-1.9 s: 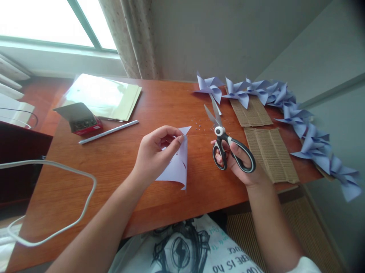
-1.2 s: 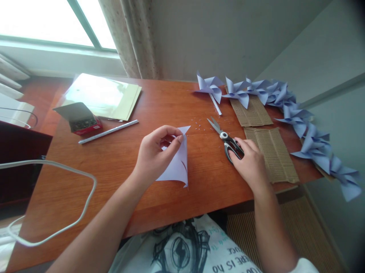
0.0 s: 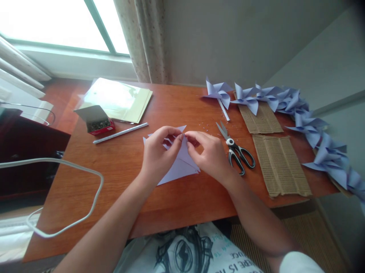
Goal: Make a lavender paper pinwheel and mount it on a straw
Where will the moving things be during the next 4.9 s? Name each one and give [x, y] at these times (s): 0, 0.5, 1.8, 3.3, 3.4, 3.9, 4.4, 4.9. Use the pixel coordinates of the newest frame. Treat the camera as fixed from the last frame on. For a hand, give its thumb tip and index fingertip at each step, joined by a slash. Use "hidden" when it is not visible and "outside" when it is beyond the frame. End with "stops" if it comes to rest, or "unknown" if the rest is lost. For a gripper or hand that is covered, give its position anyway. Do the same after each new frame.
lavender paper square with diagonal cuts: [177, 159] [180, 164] [189, 153] [185, 158] [187, 163] [192, 152] [190, 150] [183, 159]
left hand: [184, 137]/[183, 138] [187, 142]/[189, 140] [167, 123]/[163, 119] [186, 140]/[180, 146] [190, 143]/[187, 144] [185, 136]/[178, 124] [188, 142]/[190, 139] [190, 141]/[190, 142]
right hand: [189, 144]/[183, 139] [190, 142]/[187, 144] [208, 131]/[205, 133] [210, 130]/[209, 125] [200, 138]/[198, 132] [206, 133]/[207, 129] [204, 134]/[205, 131] [193, 141]/[194, 139]

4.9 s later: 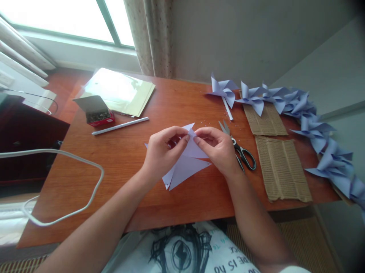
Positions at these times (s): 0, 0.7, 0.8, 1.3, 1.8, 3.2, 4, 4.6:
lavender paper square with diagonal cuts: [181, 156] [180, 160] [180, 160] [182, 160] [181, 160] [180, 162] stops
left hand: [190, 138]/[190, 139] [195, 141]/[193, 143] [195, 141]/[193, 143] [199, 139]/[194, 143] [196, 143]/[193, 143] [195, 142]/[192, 145] stops

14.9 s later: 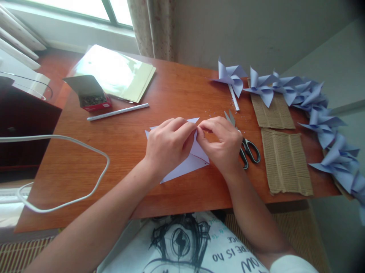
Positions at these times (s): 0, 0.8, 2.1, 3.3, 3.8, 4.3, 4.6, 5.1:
lavender paper square with diagonal cuts: [186, 159] [186, 153] [188, 150] [185, 153] stops
left hand: [194, 131]/[195, 132] [190, 129]/[192, 129] [192, 128]/[194, 129] [199, 131]/[196, 131] [202, 131]/[196, 132] [205, 133]/[197, 134] [205, 133]/[198, 133] [200, 132]/[197, 133]

